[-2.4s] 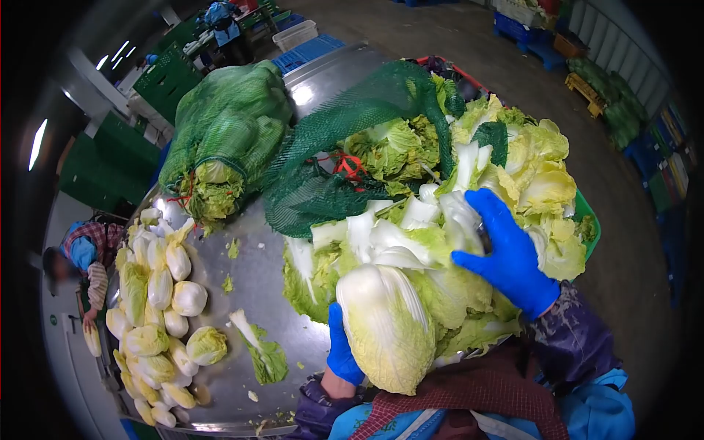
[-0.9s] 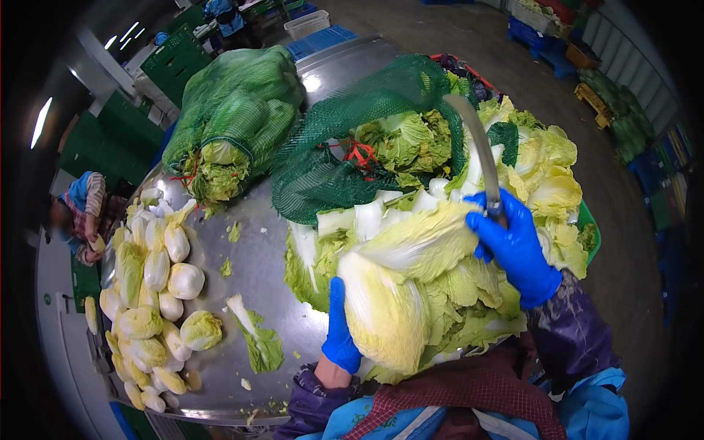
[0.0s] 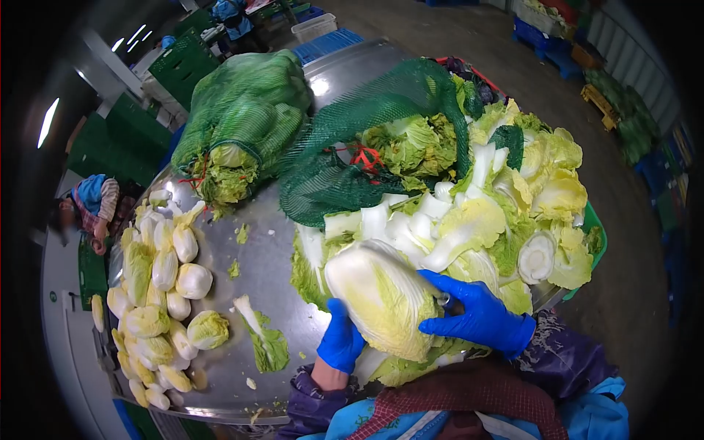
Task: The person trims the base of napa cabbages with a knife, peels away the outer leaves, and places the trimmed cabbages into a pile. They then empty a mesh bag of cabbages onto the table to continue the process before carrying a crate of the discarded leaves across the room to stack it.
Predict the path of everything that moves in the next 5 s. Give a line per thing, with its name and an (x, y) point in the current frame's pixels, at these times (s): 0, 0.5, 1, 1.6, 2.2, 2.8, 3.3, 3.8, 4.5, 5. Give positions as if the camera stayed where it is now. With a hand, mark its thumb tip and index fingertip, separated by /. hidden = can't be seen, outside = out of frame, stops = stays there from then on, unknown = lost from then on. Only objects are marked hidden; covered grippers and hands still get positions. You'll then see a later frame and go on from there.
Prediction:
pale yellow napa cabbage: (383, 301) (389, 311) (388, 320) (389, 333) (390, 307) (394, 312) (340, 310) (341, 318) (417, 344) (205, 283)
curved knife: (442, 298) (409, 311) (407, 285) (413, 240) (411, 255) (417, 232) (501, 247) (464, 207) (407, 153) (367, 301)
left hand: (330, 298)/(359, 276) (403, 344)/(377, 273) (389, 349)/(382, 280) (347, 326)/(379, 286) (378, 324)/(363, 267) (383, 330)/(371, 269) (283, 299)/(322, 265) (312, 288)/(332, 262) (396, 303)/(425, 302) (170, 294)/(188, 269)
right hand: (425, 329)/(423, 285) (457, 299)/(442, 277) (433, 321)/(417, 264) (435, 294)/(427, 284) (427, 299)/(427, 273) (430, 295)/(427, 271) (479, 268)/(479, 218) (411, 368)/(397, 337) (414, 214)/(413, 207) (385, 354)/(378, 340)

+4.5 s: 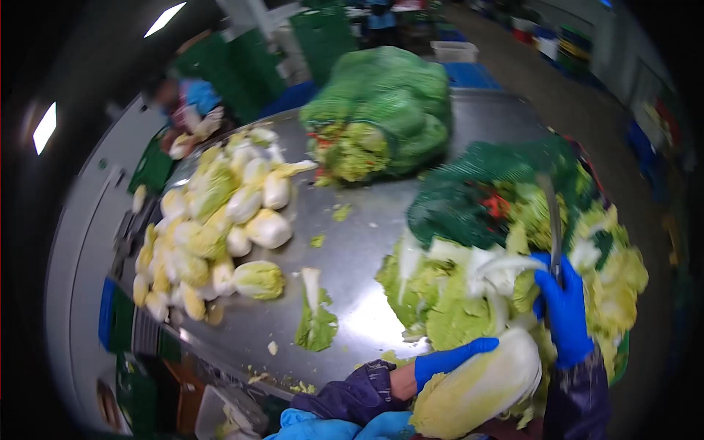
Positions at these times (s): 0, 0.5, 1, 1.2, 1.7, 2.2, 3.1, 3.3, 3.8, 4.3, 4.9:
pale yellow napa cabbage: (480, 383) (297, 240) hidden hidden hidden hidden hidden hidden hidden hidden hidden
large green leafy napa cabbage: (532, 216) (532, 216) (532, 216) (532, 216) (528, 214) (554, 213) (498, 340) (498, 338) (506, 346) (516, 353) (509, 348)
curved knife: (554, 225) (466, 330) (484, 298) (536, 235) (551, 193) (580, 249) (518, 343) (506, 339) (516, 329) (566, 305) (548, 305)
left hand: (486, 342)/(500, 350) (256, 232)/(284, 218) (351, 151)/(367, 145) (508, 208)/(513, 206) (520, 191)/(497, 182) (522, 188)/(527, 202) (471, 372)/(495, 295) (471, 371)/(494, 294) (488, 383)/(503, 317) (512, 371)/(527, 316) (480, 382)/(487, 334)
right hand: (539, 276)/(537, 269) (459, 381)/(453, 367) (486, 331)/(483, 316) (531, 268)/(529, 259) (539, 208)/(539, 213) (560, 262)/(576, 216) (518, 381)/(530, 360) (515, 370)/(523, 359) (526, 356)/(530, 349) (564, 360)/(567, 315) (536, 329)/(527, 342)

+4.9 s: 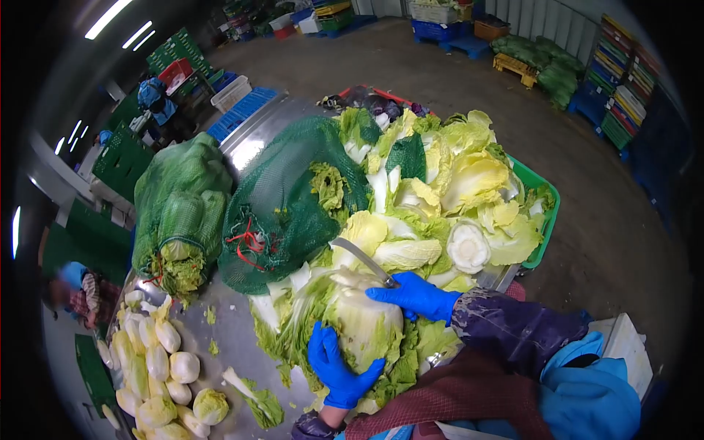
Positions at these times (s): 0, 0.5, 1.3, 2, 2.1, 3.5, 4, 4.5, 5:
large green leafy napa cabbage: (366, 321) (338, 288) (327, 309) (342, 291) (341, 290) (314, 345) (316, 349) (309, 349) (316, 368)
curved knife: (368, 262) (331, 243) (353, 273) (335, 217) (335, 214) (308, 267) (319, 286) (311, 309) (327, 356)
left hand: (379, 359)/(330, 330) (367, 337)/(296, 310) (324, 312)/(293, 282) (328, 343)/(311, 317) (322, 343)/(299, 316) (263, 350)/(288, 317) (308, 351)/(280, 320) (305, 352)/(274, 315) (317, 388)/(302, 326)
right hand: (369, 291)/(386, 299) (342, 289)/(371, 264) (367, 314)/(370, 296) (344, 259)/(344, 249) (342, 258)/(343, 249) (327, 327)/(324, 298) (339, 339)/(329, 307) (340, 330)/(326, 305) (361, 343)/(351, 330)

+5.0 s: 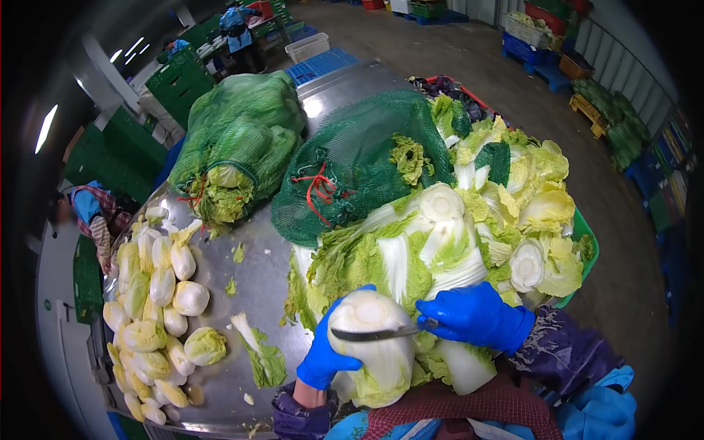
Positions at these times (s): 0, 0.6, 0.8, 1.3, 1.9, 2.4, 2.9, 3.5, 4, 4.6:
large green leafy napa cabbage: (372, 343) (393, 349) (391, 337) (380, 338) (319, 319) (375, 311) (382, 311) (356, 310) (357, 292) (328, 318)
curved knife: (387, 333) (413, 289) (419, 290) (400, 274) (458, 239) (384, 255) (377, 261) (441, 215) (432, 314) (491, 162)
left hand: (369, 365)/(363, 294) (396, 376)/(372, 306) (398, 364)/(366, 293) (361, 340)/(360, 297) (297, 290)/(323, 250) (356, 311)/(354, 276) (397, 323)/(349, 268) (305, 318)/(330, 274) (324, 297)/(342, 275) (279, 293)/(338, 259)
right hand: (428, 328)/(423, 312) (448, 295)/(447, 289) (439, 311)/(440, 294) (420, 337)/(413, 311) (443, 282)/(450, 226) (393, 315)/(396, 268) (404, 314)/(406, 246) (445, 279)/(441, 228) (411, 322)/(404, 291) (478, 211)/(478, 194)

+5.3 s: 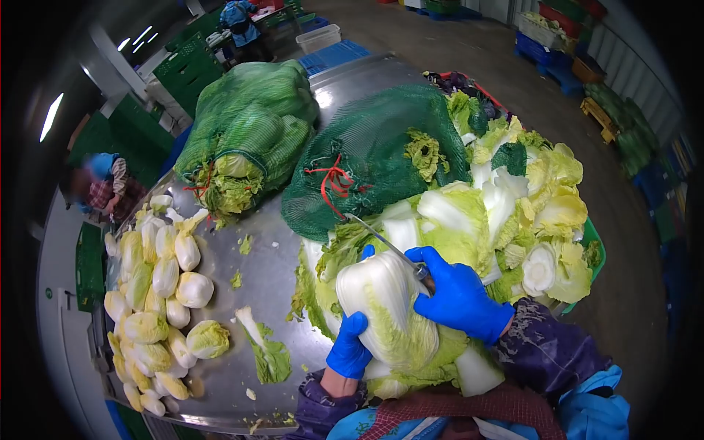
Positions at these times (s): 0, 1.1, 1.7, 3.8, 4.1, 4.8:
large green leafy napa cabbage: (387, 310) (120, 267) hidden hidden hidden hidden
curved knife: (394, 249) (438, 211) hidden hidden hidden hidden
opened green mesh bag: (374, 156) (374, 156) (407, 143) hidden (372, 29) (224, 164)
left hand: (358, 316)/(370, 282) (123, 293)/(130, 276) (389, 177)/(387, 177) unknown
right hand: (418, 298)/(415, 258) (454, 250)/(449, 231) (400, 346)/(401, 345) unknown

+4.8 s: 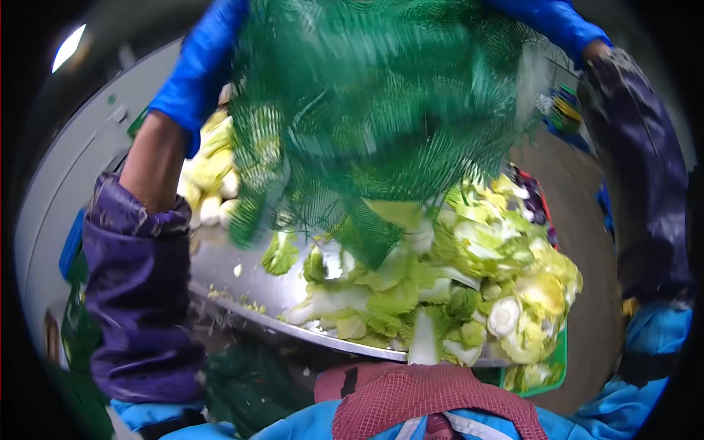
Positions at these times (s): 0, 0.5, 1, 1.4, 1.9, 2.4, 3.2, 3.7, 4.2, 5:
curved knife: hidden (200, 161) (243, 269) (231, 277) hidden hidden hidden hidden hidden hidden
opened green mesh bag: (374, 115) (203, 253) (186, 387) (212, 354) hidden hidden hidden hidden hidden hidden
pile of loose cabbage leaves: (445, 280) (445, 280) (445, 280) (445, 280) (459, 278) (497, 278) (530, 308) (512, 318) (521, 317) (545, 261)
left hand: outside (99, 225)/(103, 210) (183, 438)/(174, 439) (178, 406)/(162, 404) (319, 241)/(314, 224) (387, 253)/(381, 226) (532, 308)/(537, 285) (517, 337)/(515, 331) (551, 301)/(553, 288) (349, 299)/(318, 279)
right hand: outside (141, 160)/(145, 149) (255, 287)/(255, 272) (250, 292)/(239, 263) (376, 225)/(383, 195) (475, 237)/(482, 225) (559, 304)/(562, 299) (533, 353)/(539, 354) (550, 358)/(545, 361) (516, 221)/(522, 201)

